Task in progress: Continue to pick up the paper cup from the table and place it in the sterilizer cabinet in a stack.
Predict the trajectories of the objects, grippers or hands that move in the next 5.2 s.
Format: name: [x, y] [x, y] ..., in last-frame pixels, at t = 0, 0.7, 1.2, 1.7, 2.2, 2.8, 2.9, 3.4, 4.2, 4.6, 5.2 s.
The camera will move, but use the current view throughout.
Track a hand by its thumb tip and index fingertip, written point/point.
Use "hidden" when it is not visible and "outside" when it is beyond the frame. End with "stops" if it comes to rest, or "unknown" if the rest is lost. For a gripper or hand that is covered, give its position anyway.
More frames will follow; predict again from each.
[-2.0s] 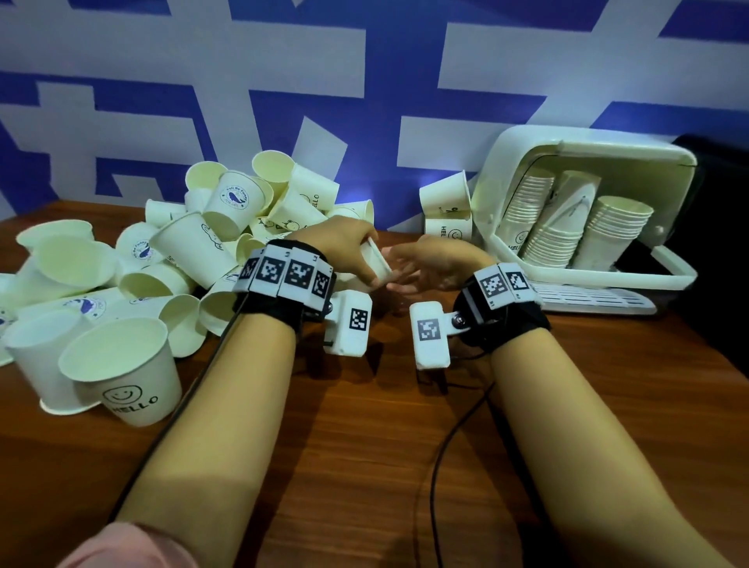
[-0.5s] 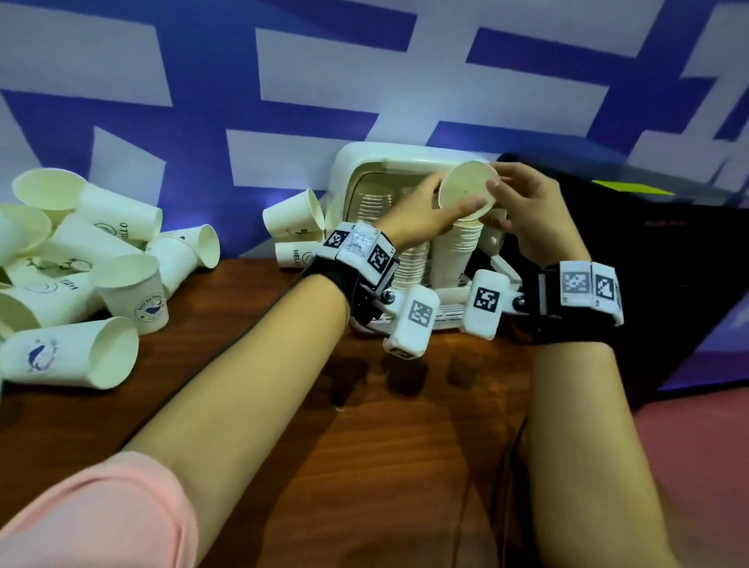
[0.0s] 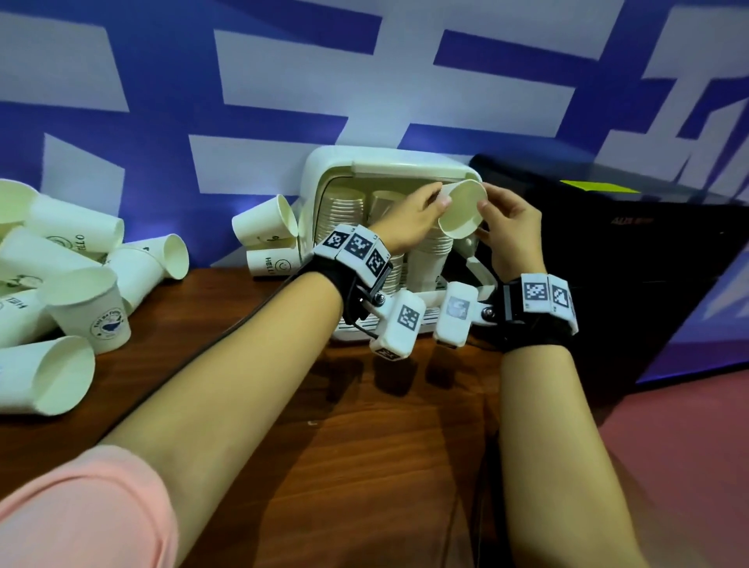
white paper cup: [460, 208] [447, 227] [439, 236] [439, 227] [431, 225] [431, 225] [431, 225] [431, 225] [431, 225] hidden hidden
white paper cup with blue whale logo: [89, 309] [89, 309] [89, 309] [89, 309] [89, 309] [89, 309] [89, 309] [80, 299] [193, 234] [317, 203] [438, 197]
left hand: [448, 198]/[451, 191] [428, 211]/[438, 218] [424, 226]/[425, 208] [429, 241]/[430, 214] [316, 242]/[332, 238] [68, 247]/[74, 253] [67, 247]/[68, 256] [82, 254]/[74, 267] [149, 231]/[178, 217] [285, 195]/[301, 175] [408, 198]/[424, 175]
right hand: [478, 201]/[473, 187] [470, 217]/[463, 222] [456, 234]/[456, 235] [452, 223]/[450, 227] [320, 216]/[324, 224] [98, 252]/[111, 267] [92, 256]/[94, 271] [76, 289]/[79, 301] [219, 227]/[199, 212] [342, 194]/[325, 180] [459, 189]/[450, 175]

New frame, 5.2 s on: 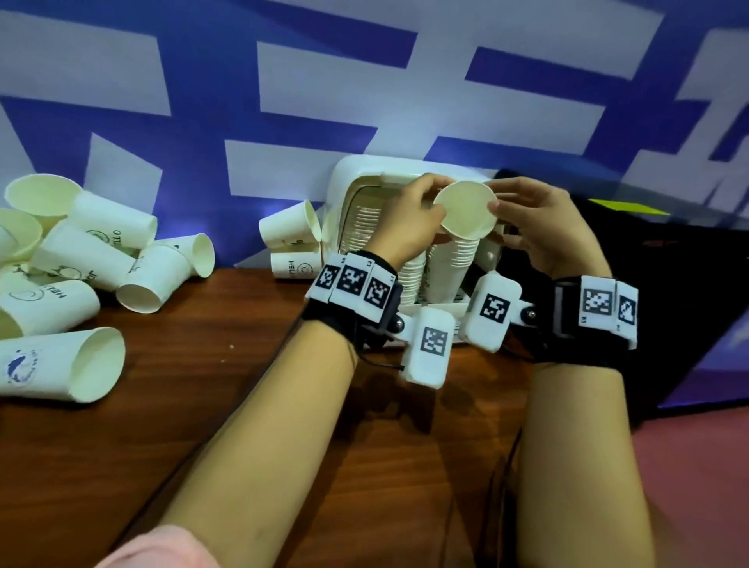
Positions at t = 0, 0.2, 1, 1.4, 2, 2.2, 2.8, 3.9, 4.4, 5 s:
white paper cup with blue whale logo: [466, 211] [478, 216] [479, 224] [460, 247] [462, 246] [461, 241] [456, 238] stops
left hand: [436, 210]/[453, 188] [451, 210]/[468, 187] [455, 213]/[462, 198] [439, 241]/[443, 235] [450, 240]/[442, 237] [453, 259]/[452, 240] [450, 258]/[451, 253] [186, 277]/[185, 286] [109, 318]/[93, 304] [91, 339]/[76, 343]
right hand: [487, 203]/[479, 189] [499, 212]/[493, 194] [497, 211]/[489, 202] [484, 236]/[473, 231] [483, 244]/[474, 237] [488, 253]/[471, 239] [484, 255]/[463, 248] [254, 273]/[245, 272] [162, 296]/[164, 291] [110, 360]/[101, 352]

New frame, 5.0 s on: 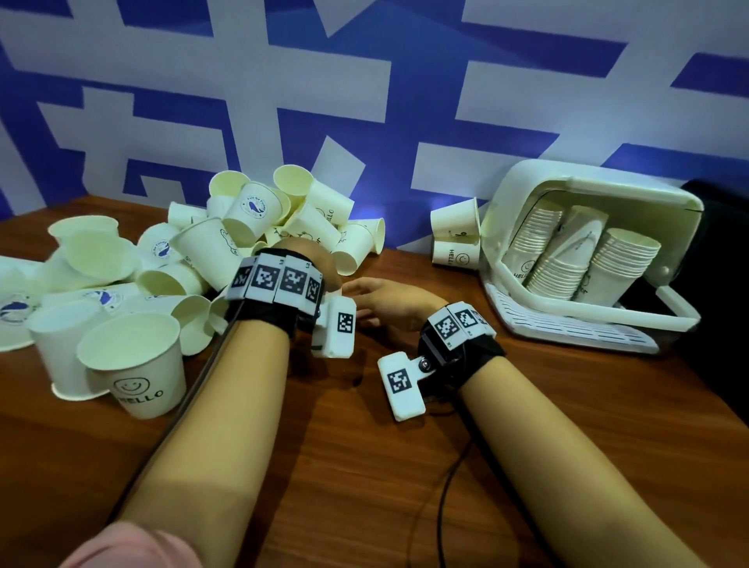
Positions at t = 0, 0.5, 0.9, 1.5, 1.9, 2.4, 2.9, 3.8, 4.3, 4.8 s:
white paper cup with blue whale logo: hidden [365, 263] [445, 228] [625, 219] [663, 232] [667, 232] [662, 237] [641, 263] [639, 252] [639, 246]
left hand: [333, 287]/[319, 288] [348, 245]/[365, 241] [424, 221]/[447, 199] [596, 220]/[614, 197] [639, 234]/[650, 212] [643, 235]/[656, 210] [636, 236]/[653, 215] [624, 254]/[627, 242] [633, 246]/[619, 240] [632, 257]/[625, 245]
right hand: [341, 304]/[334, 298] [375, 276]/[362, 274] [462, 222]/[452, 227] [651, 215]/[631, 210] [692, 231]/[678, 218] [694, 235]/[687, 217] [690, 239]/[684, 222] [670, 255]/[665, 264] [664, 252]/[656, 258] [655, 255]/[640, 259]

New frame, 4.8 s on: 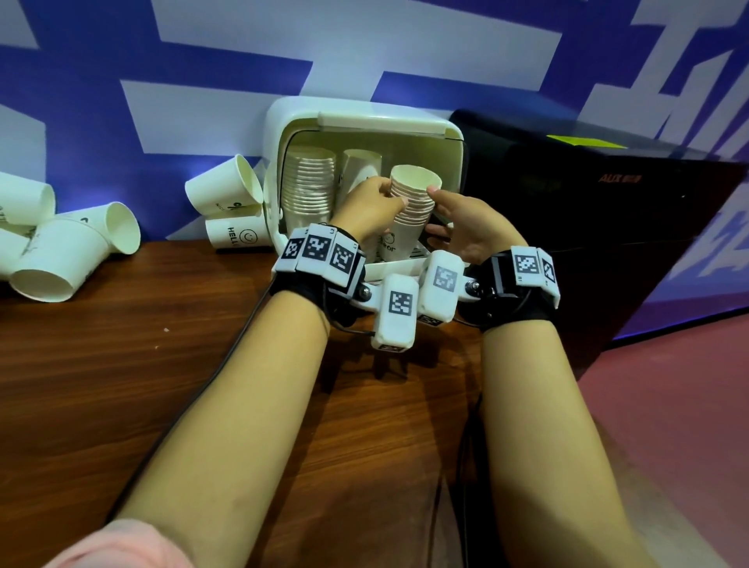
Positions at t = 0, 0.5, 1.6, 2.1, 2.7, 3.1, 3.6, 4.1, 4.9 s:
white paper cup with Bear print: [57, 261] [57, 261] hidden [64, 238] [135, 266] [155, 240] [251, 217] [340, 184] [330, 195]
left hand: [407, 198]/[402, 186] [402, 198]/[397, 197] [107, 208]/[101, 224] [85, 251]/[79, 227] [135, 230]/[113, 251] [143, 208]/[138, 224] [244, 196]/[244, 186] [334, 188]/[331, 174] [326, 192]/[306, 154]
right hand: [427, 192]/[417, 199] [415, 187]/[415, 202] [139, 191]/[147, 198] [100, 227]/[127, 260] [121, 242]/[126, 261] [154, 251]/[157, 252] [237, 236]/[270, 194] [337, 223]/[351, 158] [332, 231]/[336, 173]

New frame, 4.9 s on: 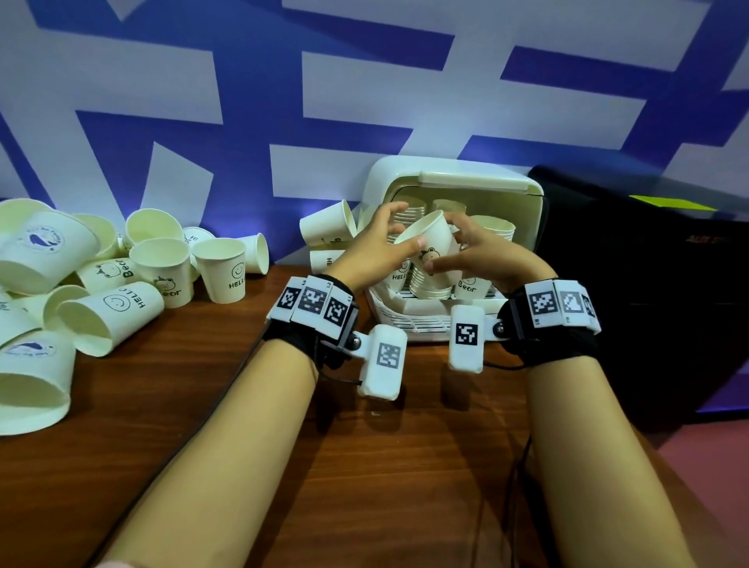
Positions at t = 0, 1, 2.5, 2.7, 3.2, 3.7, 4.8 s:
white paper cup with Bear print: [426, 240] [432, 262] [417, 278] [408, 280] stops
white paper cup with percent sign: [328, 224] [328, 224] [328, 224] [326, 224] [323, 225] [326, 223] [417, 218]
left hand: [423, 238]/[407, 205] [427, 249]/[414, 243] [412, 257]/[415, 243] [360, 218]/[375, 213] [295, 232]/[293, 226] [296, 229]/[305, 227] [402, 213]/[404, 184]
right hand: [424, 269]/[429, 221] [422, 234]/[435, 270] [421, 251]/[433, 266] [411, 228]/[424, 236] [313, 228]/[332, 209] [304, 237]/[338, 220] [420, 196]/[407, 218]

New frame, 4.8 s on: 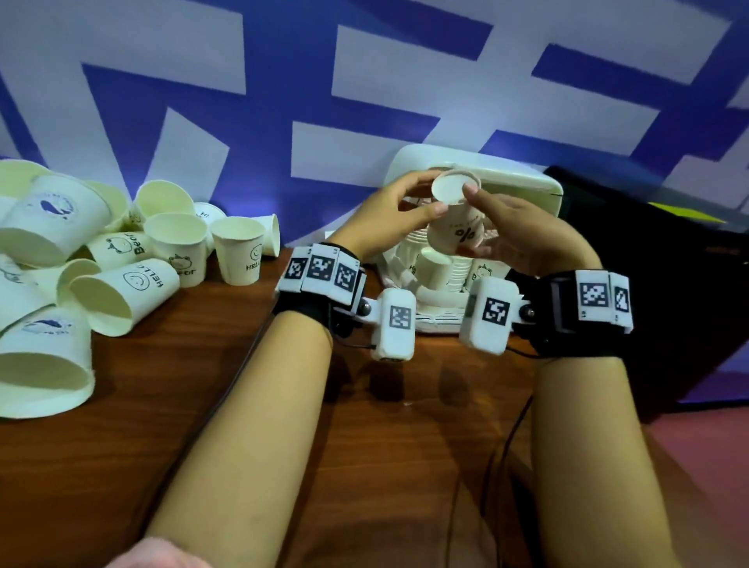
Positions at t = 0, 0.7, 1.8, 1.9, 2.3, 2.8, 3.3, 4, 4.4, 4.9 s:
white paper cup with percent sign: [455, 211] [451, 230] [430, 265] stops
white HELLO smiley paper cup: [348, 246] [348, 246] [348, 246] [348, 246] [348, 246] [348, 246] [340, 245] [335, 245] [350, 229] [417, 201]
left hand: [444, 205]/[445, 176] [442, 241]/[436, 191] [434, 280]/[427, 264] [430, 275]/[428, 242] [426, 268]/[426, 235] [315, 233]/[317, 228] [333, 248]/[337, 251] [327, 259]/[333, 257] [329, 228]/[335, 219] [399, 174]/[409, 163]
right hand: [463, 190]/[445, 211] [474, 196]/[456, 226] [441, 263]/[437, 287] [441, 266]/[439, 287] [442, 239]/[451, 254] [408, 190]/[421, 180] [338, 245]/[362, 225] [336, 267]/[356, 230] [337, 243]/[360, 213] [397, 176]/[413, 185]

